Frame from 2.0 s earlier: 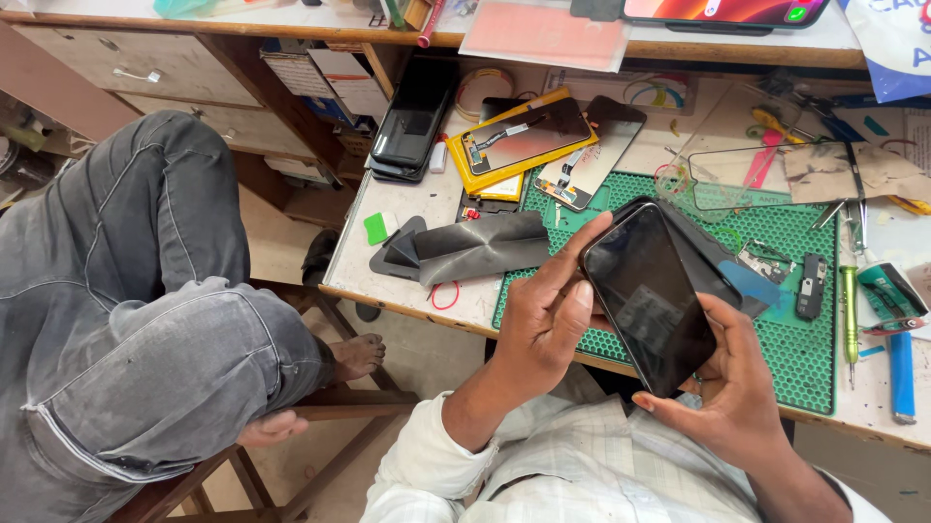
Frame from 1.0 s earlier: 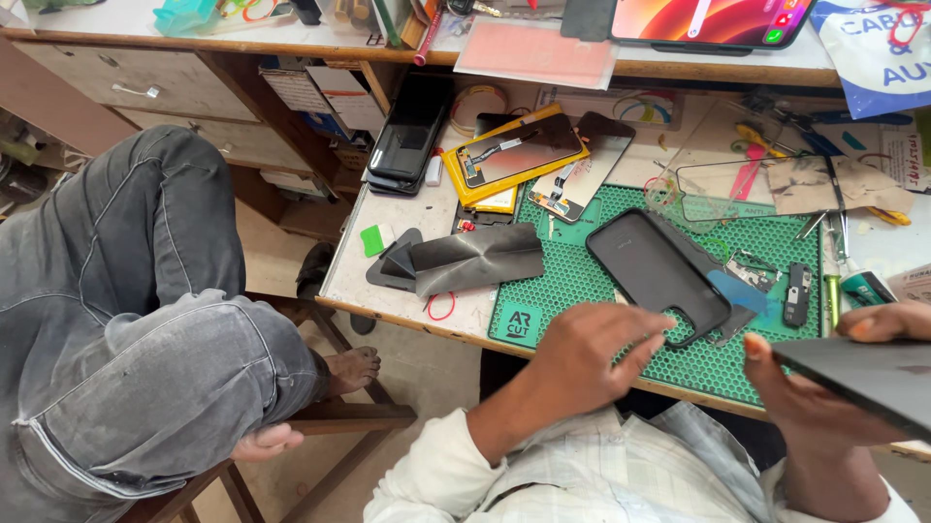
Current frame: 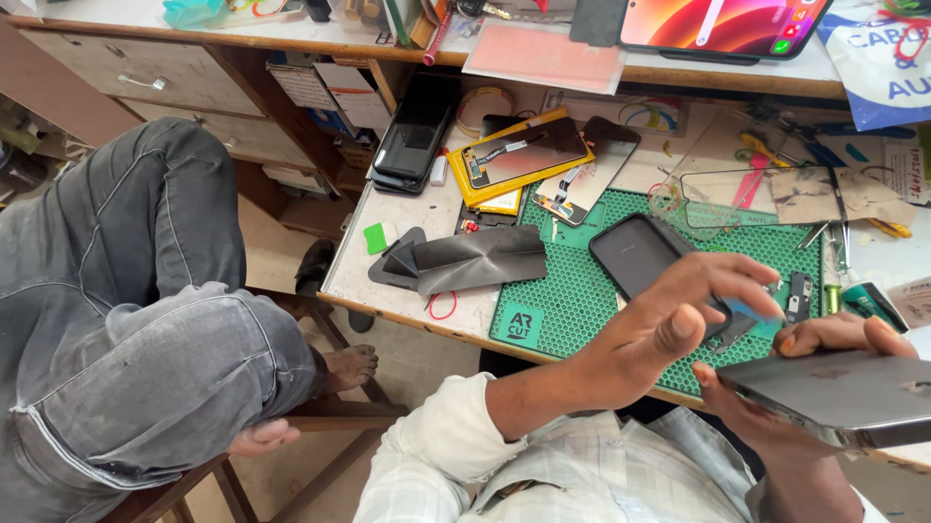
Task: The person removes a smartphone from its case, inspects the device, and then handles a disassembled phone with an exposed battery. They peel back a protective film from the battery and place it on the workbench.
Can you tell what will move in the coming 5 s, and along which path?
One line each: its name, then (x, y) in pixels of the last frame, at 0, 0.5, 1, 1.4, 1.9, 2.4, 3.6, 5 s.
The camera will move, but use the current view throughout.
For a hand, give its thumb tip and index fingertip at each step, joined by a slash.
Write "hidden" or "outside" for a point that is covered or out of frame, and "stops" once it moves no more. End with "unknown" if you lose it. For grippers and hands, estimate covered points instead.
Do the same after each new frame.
graphite iPhone: (836, 395) (790, 339) (690, 303) (662, 299) (646, 312) (687, 297) (761, 192) (666, 174)
black phone case: (644, 261) (644, 261) (644, 261) (644, 261) (644, 261) (644, 261) (709, 187) (690, 177)
left hand: (688, 322)/(767, 346) (669, 280)/(708, 230) (637, 228)/(664, 218) (639, 235)/(655, 222) (636, 255)/(639, 247) (659, 240)/(661, 190) (693, 237)/(669, 182) (690, 254)/(655, 184)
right hand: (707, 372)/(862, 329) (856, 471)/(690, 337) (794, 382)/(629, 339) (726, 370)/(617, 327) (697, 392)/(609, 329) (719, 394)/(655, 309) (761, 214)/(782, 167) (721, 243)/(724, 223)

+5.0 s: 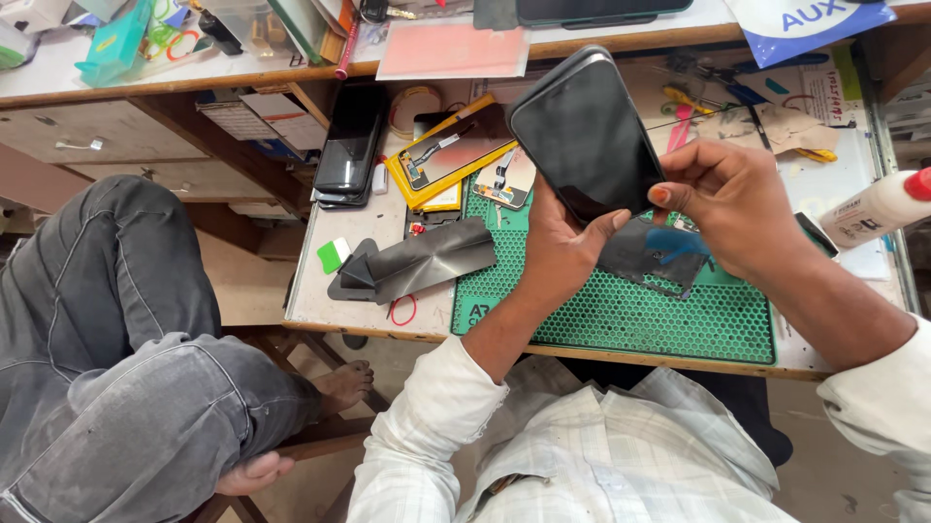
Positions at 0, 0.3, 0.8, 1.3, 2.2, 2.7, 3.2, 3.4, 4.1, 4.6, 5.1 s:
graphite iPhone: (589, 138) (583, 140) (591, 160) (593, 196) (591, 193) (589, 208) (587, 220) (618, 227) (605, 226) (604, 206) (601, 212)
black phone case: (586, 138) (583, 140) (591, 154) (594, 177) (592, 180) (589, 208) (587, 221) (617, 224) (604, 211) stops
left hand: (625, 212)/(580, 149) (631, 211)/(580, 148) (585, 179)/(557, 140) (544, 164)/(557, 159) (517, 192)/(530, 169) (473, 178)/(520, 124) (476, 184)/(543, 141) (512, 209)/(547, 151) (531, 204)/(532, 183) (549, 189)/(546, 167) (552, 192)/(545, 178)
right hand: (655, 195)/(655, 175) (650, 181)/(653, 165) (649, 192)/(648, 162) (638, 197)/(638, 167) (636, 206)/(636, 166) (606, 262)/(599, 238) (603, 279)/(609, 241) (629, 245)/(631, 204) (627, 246)/(620, 225) (627, 232)/(621, 223) (616, 239)/(609, 229)

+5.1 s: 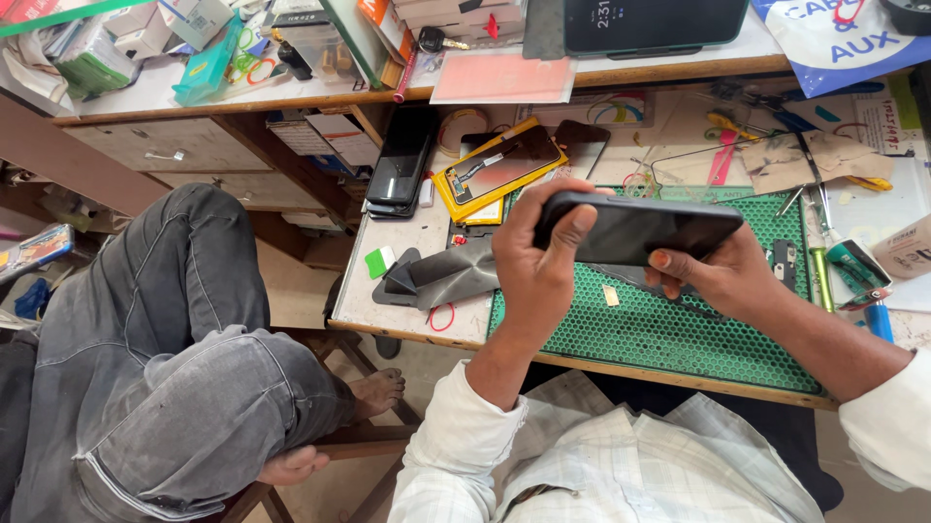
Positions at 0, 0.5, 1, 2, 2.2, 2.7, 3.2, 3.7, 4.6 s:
graphite iPhone: (640, 231) (624, 224) (624, 226) (599, 223) (596, 225) (601, 224) (595, 222) (507, 152) hidden
black phone case: (640, 224) (624, 224) (624, 226) (599, 223) (596, 225) (601, 224) (595, 222) (507, 152) hidden
left hand: (593, 208)/(586, 195) (549, 192)/(556, 177) (611, 245)/(552, 167) (594, 294)/(522, 173) (590, 298)/(523, 178) (627, 290)/(539, 165) (628, 280)/(525, 172) (547, 208)/(413, 105) outside
right hand: (655, 259)/(648, 249) (706, 210)/(661, 222) (718, 202)/(673, 201) (672, 265)/(652, 177) (666, 272)/(649, 191) (658, 272)/(652, 190) (647, 271)/(653, 182) (654, 258)/(638, 212) (617, 305)/(611, 284)

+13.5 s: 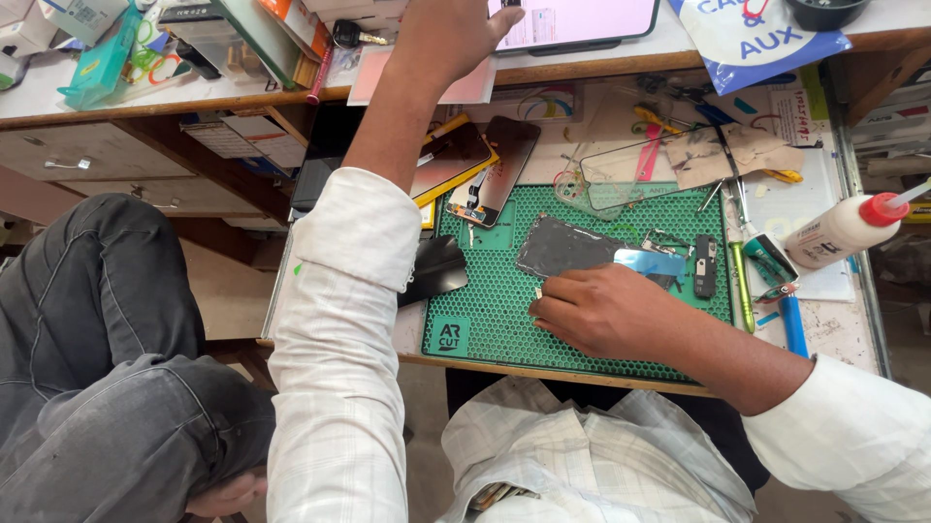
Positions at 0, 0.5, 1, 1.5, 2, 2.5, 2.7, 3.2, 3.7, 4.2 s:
disassembled phone with exposed battery: hidden hidden hidden hidden hidden hidden hidden (151, 251) (151, 251) (552, 275)
left hand: (519, 12)/(490, 2) (509, 26)/(483, 2) (446, 125)/(422, 79) (381, 248)/(357, 214) (462, 184)/(431, 124) (457, 195)/(437, 134) (455, 184)/(437, 128) (435, 207)/(413, 147) (452, 234)/(454, 208) (503, 298)/(485, 233)
right hand: (543, 328)/(545, 311) (545, 328)/(543, 311) (544, 327)/(549, 314) (551, 324)/(549, 312) (537, 331)/(538, 318) (539, 301)/(537, 285) (547, 298)/(540, 282) (551, 299)/(541, 284) (560, 266)/(541, 227) (555, 267)/(557, 229)

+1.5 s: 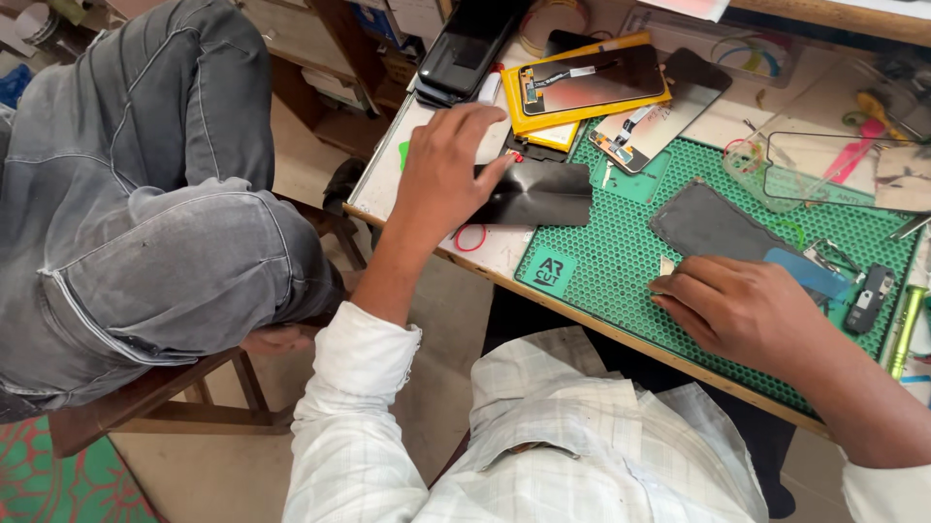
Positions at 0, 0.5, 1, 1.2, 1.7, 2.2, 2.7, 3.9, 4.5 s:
disassembled phone with exposed battery: hidden hidden hidden hidden (269, 77) (269, 77) (655, 252) (656, 240) (650, 250)
left hand: (504, 160)/(497, 113) (602, 121)/(598, 40) (590, 132)/(599, 55) (593, 119)/(601, 47) (566, 137)/(572, 60) (626, 172)/(630, 144) (622, 259)/(626, 184) (684, 288)/(661, 221) (686, 274)/(663, 226)
right hand: (661, 303)/(664, 291) (647, 305)/(654, 292) (657, 276)/(662, 259) (664, 276)/(666, 257) (667, 277)/(664, 259) (714, 249)/(693, 199) (685, 246)/(696, 207) (728, 328)/(765, 308) (757, 322)/(778, 325)

